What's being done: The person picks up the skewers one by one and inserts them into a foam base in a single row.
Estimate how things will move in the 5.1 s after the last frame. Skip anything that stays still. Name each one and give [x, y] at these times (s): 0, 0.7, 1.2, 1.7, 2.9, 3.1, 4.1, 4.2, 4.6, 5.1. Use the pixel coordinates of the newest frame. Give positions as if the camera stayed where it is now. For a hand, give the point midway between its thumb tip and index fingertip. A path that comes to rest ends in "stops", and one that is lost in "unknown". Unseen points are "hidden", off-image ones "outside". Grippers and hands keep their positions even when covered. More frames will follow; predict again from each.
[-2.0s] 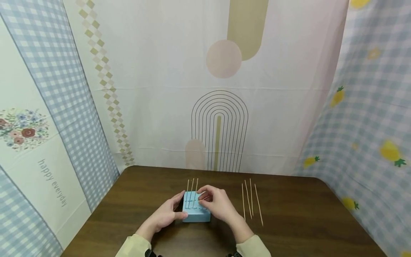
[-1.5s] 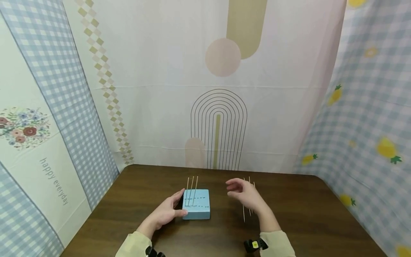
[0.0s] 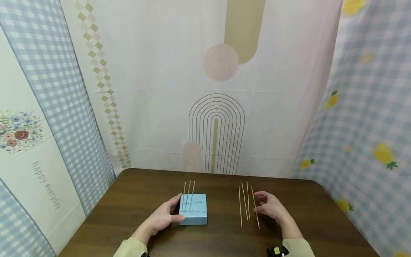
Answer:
thin bamboo skewer: [255, 207] [256, 204] [257, 206] [258, 206] [257, 195] [255, 192] [230, 188] [227, 187] [219, 188] [222, 184]
right hand: [255, 201] [256, 203] [259, 203] [259, 203] [258, 189] [255, 188] [230, 188] [227, 187] [219, 187] [219, 184]

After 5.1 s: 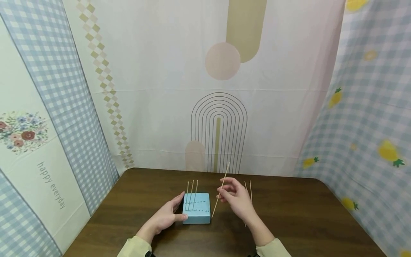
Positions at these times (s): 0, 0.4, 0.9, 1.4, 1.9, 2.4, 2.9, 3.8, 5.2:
thin bamboo skewer: [220, 190] [219, 188] [211, 182] [208, 185] [204, 187] [202, 189] [199, 193] [199, 196] [196, 196]
right hand: [221, 185] [219, 185] [210, 182] [206, 185] [203, 187] [201, 189] [199, 194] [198, 199] [197, 198]

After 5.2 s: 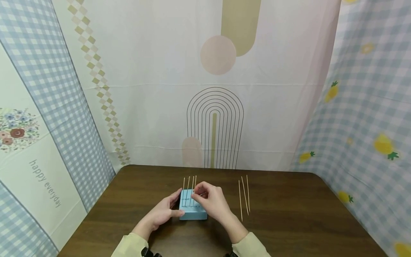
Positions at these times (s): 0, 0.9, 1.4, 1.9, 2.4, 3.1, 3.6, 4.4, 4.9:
thin bamboo skewer: [248, 193] [248, 193] [248, 193] [248, 193] [248, 193] [248, 195] [247, 194] [245, 202] [248, 203]
right hand: [194, 194] [195, 194] [197, 194] [224, 185] [252, 184] [250, 192] [250, 191] [252, 196] [255, 196]

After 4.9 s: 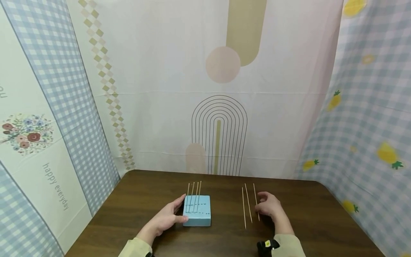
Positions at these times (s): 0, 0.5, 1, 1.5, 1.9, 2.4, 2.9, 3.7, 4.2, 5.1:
thin bamboo skewer: [256, 202] [254, 190] [250, 184] [244, 181] [241, 179] [238, 176] [223, 181] [209, 185] [205, 190] [201, 194]
right hand: [258, 201] [256, 188] [248, 182] [244, 180] [242, 181] [238, 178] [227, 181] [212, 189] [209, 192] [204, 195]

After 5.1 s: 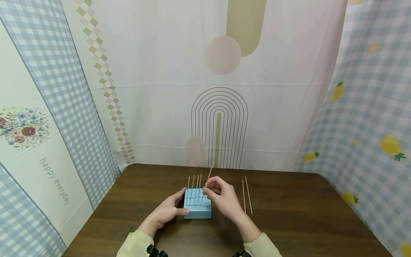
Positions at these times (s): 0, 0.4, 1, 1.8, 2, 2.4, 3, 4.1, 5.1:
right hand: [206, 188] [207, 187] [207, 188] [206, 191] [206, 190] [206, 190] [206, 190] [212, 187] [251, 185]

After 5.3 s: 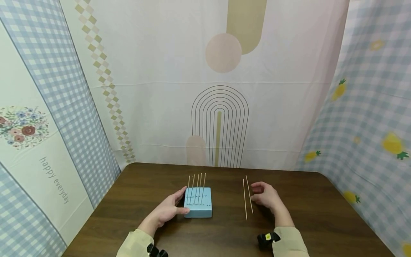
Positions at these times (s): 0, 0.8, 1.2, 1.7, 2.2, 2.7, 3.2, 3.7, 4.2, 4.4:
thin bamboo skewer: [249, 194] [249, 195] [249, 195] [249, 195] [251, 193] [250, 186] [248, 179] [239, 175] [225, 176] [221, 179]
right hand: [252, 192] [251, 196] [251, 196] [252, 196] [253, 193] [251, 185] [248, 176] [239, 174] [224, 179] [220, 180]

